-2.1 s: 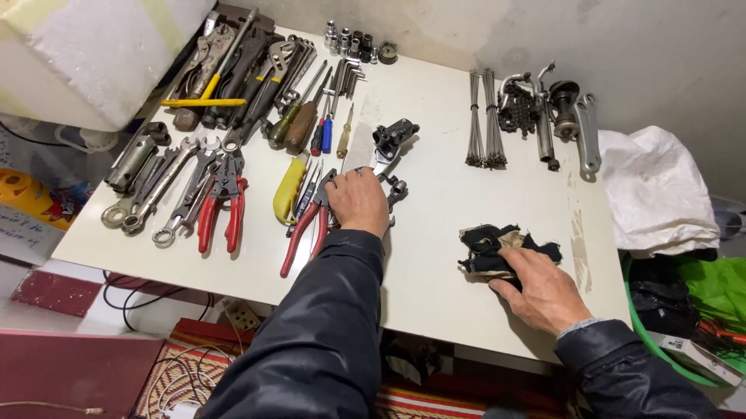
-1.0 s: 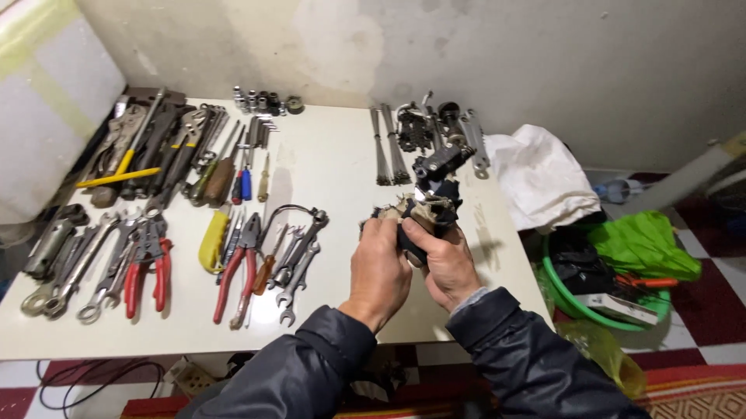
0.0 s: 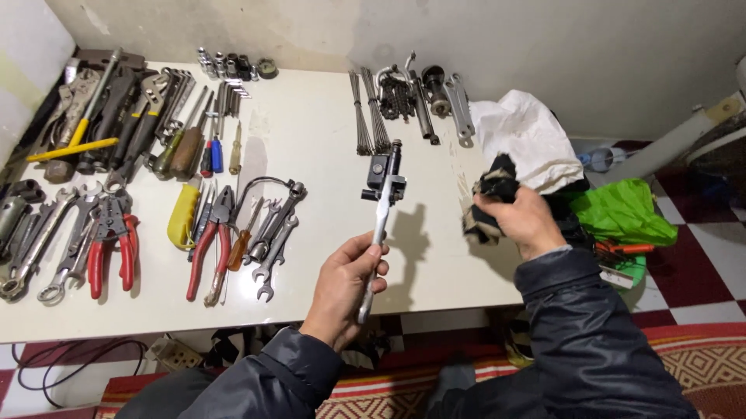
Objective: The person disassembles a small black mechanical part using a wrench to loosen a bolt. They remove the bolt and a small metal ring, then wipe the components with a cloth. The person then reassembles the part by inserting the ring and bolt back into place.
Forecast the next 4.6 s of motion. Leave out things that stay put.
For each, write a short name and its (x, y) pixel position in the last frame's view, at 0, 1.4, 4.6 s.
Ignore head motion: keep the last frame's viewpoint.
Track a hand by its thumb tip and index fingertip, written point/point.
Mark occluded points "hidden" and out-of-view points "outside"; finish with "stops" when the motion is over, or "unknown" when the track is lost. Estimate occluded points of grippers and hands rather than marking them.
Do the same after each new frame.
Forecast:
black brake master cylinder with silver lever: (385, 179) (396, 198) (374, 190)
black and beige cloth: (491, 198) (446, 198) (446, 198)
small metal bolt: (396, 144) (412, 163) (400, 160)
left hand: (378, 245)/(383, 237) (395, 270)/(394, 254) (370, 187)/(381, 206)
right hand: (473, 197)/(482, 196) (394, 234)/(394, 222) (670, 179)/(588, 135)

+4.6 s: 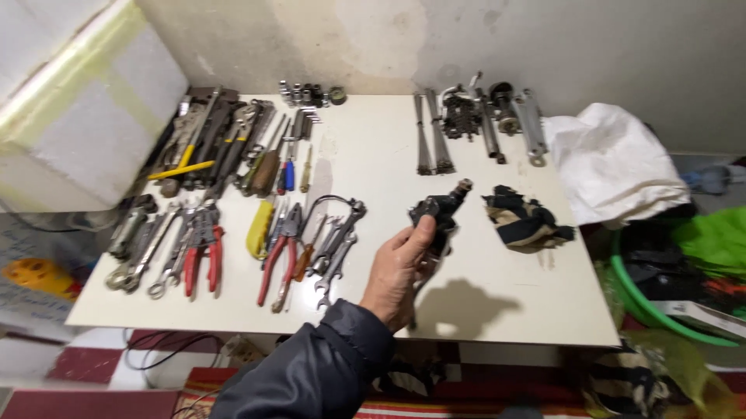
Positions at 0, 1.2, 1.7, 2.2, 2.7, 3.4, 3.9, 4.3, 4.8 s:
black brake master cylinder with silver lever: (436, 216) (447, 241) (398, 223) (378, 235) (369, 237) (378, 236) (364, 220) (382, 215) (414, 212)
double-ended swivel socket wrench: (339, 237) (339, 237) (339, 237) (339, 237) (340, 242) (344, 242) (443, 195) (494, 209) (482, 278)
small metal bolt: (464, 186) hidden (426, 188) (401, 203) (390, 204) (399, 203) (378, 178) (397, 175) (425, 171)
left hand: (432, 213)/(443, 232) (463, 259)/(439, 225) (383, 240)/(386, 226) (349, 246)/(390, 242) (342, 246)/(381, 234) (352, 247)/(376, 231) (361, 209)/(379, 226) (382, 202)/(393, 223) (403, 201)/(426, 223)
right hand: outside/(693, 166) (501, 207)/(507, 238) (461, 231)/(451, 238) (354, 276)/(351, 260) (340, 264)/(323, 250) (344, 257)/(332, 259) (440, 193)/(450, 176) (535, 211)/(530, 198) (504, 280)/(505, 269)

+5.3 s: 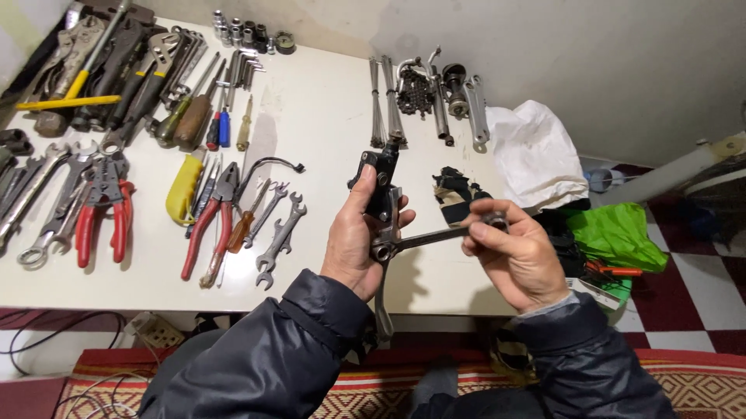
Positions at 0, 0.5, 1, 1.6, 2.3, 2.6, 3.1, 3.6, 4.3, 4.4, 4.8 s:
black brake master cylinder with silver lever: (378, 180) (405, 197) (424, 222) (426, 224) (422, 221) (427, 225) (434, 233) (427, 233) (366, 190) stops
double-ended swivel socket wrench: (437, 236) (472, 240) (490, 249) (489, 251) (482, 270) (479, 270) (489, 270) (494, 259) (478, 247) (471, 232) (483, 167)
small metal bolt: (395, 140) (445, 164) (475, 201) (473, 203) (465, 201) (469, 207) (477, 216) (479, 226) (385, 146) stops
left hand: (370, 164)/(390, 186) (423, 202)/(401, 195) (448, 249)/(405, 194) (448, 252)/(405, 190) (444, 249)/(398, 188) (446, 254)/(403, 191) (448, 264)/(417, 193) (445, 244)/(423, 227) (357, 173)/(382, 201) stops
right hand: (472, 229)/(472, 204) (493, 203)/(490, 182) (469, 214)/(484, 197) (475, 220)/(482, 196) (503, 197)/(475, 187) (499, 203)/(474, 187) (502, 208)/(474, 195) (512, 215)/(486, 201) (470, 207)/(468, 195) (492, 192)/(491, 180) (529, 183)/(528, 183)

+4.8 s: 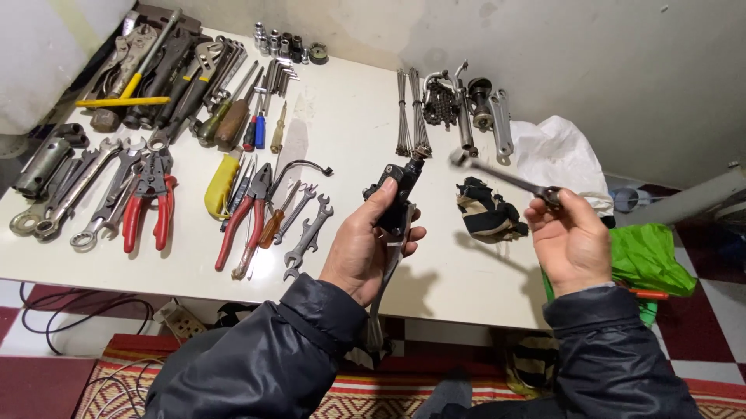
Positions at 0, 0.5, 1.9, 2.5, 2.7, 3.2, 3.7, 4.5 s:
black brake master cylinder with silver lever: (394, 193) (394, 189) (429, 215) (441, 232) (440, 233) (432, 225) (438, 232) (446, 238)
double-ended swivel socket wrench: (507, 178) (465, 199) (510, 252) (533, 253) (535, 256) (533, 240) (549, 248) (529, 254)
small metal bolt: (422, 152) (427, 149) (471, 187) (488, 214) (486, 218) (482, 203) (487, 214) (486, 220)
left hand: (392, 178)/(408, 203) (403, 183)/(401, 195) (454, 237)/(413, 194) (461, 259)/(427, 201) (458, 262)/(430, 200) (453, 253)/(418, 190) (458, 260)/(427, 198) (462, 265)/(439, 199)
right hand: (554, 195)/(553, 195) (482, 246)/(469, 213) (505, 214)/(472, 200) (521, 202)/(475, 201) (518, 204)/(473, 205) (510, 212)/(493, 196) (485, 224)/(502, 208) (508, 222)/(499, 208)

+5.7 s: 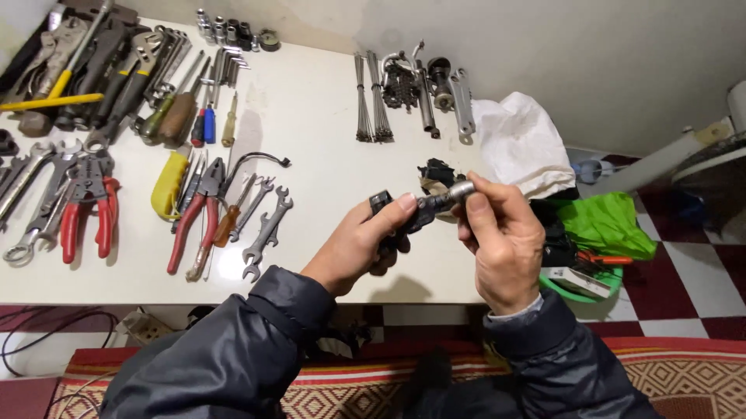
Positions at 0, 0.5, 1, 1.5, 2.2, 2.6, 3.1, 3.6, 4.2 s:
black brake master cylinder with silver lever: (409, 214) (396, 218) (393, 231) (379, 219) (388, 229) (387, 231) (393, 239) stops
double-ended swivel socket wrench: (476, 235) (457, 245) (430, 248) (440, 237) (457, 250) (467, 247) hidden hidden hidden
small metal bolt: (450, 197) (438, 196) (432, 208) (430, 200) (432, 211) (429, 213) (434, 224) (432, 222) (429, 219)
left hand: (411, 197)/(408, 226) (418, 222)/(390, 208) (415, 247)/(380, 201) (392, 202)/(389, 230) (412, 243)/(382, 220) (412, 247)/(379, 219) (412, 262)/(378, 218) stops
right hand: (472, 195)/(470, 176) (476, 195)/(462, 185) (454, 202)/(441, 194) (457, 203)/(454, 185) (423, 242)/(422, 239) (432, 242)/(422, 225) (439, 196)/(425, 227) (428, 224)/(422, 212) (431, 223)/(419, 204)

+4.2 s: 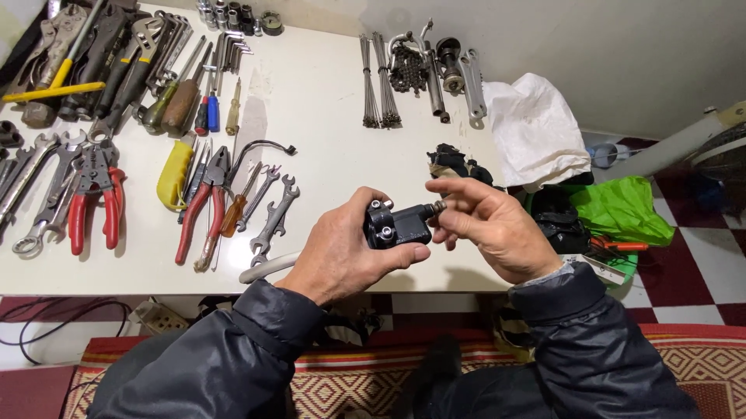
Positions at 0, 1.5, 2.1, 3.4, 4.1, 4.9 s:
left hand: (423, 251)/(387, 209) (423, 263)/(388, 214) stops
right hand: (442, 211)/(429, 192) (442, 210)/(436, 210) (442, 215)/(435, 198) (442, 217)/(434, 204) (443, 205)/(431, 225) (442, 210)/(431, 216)

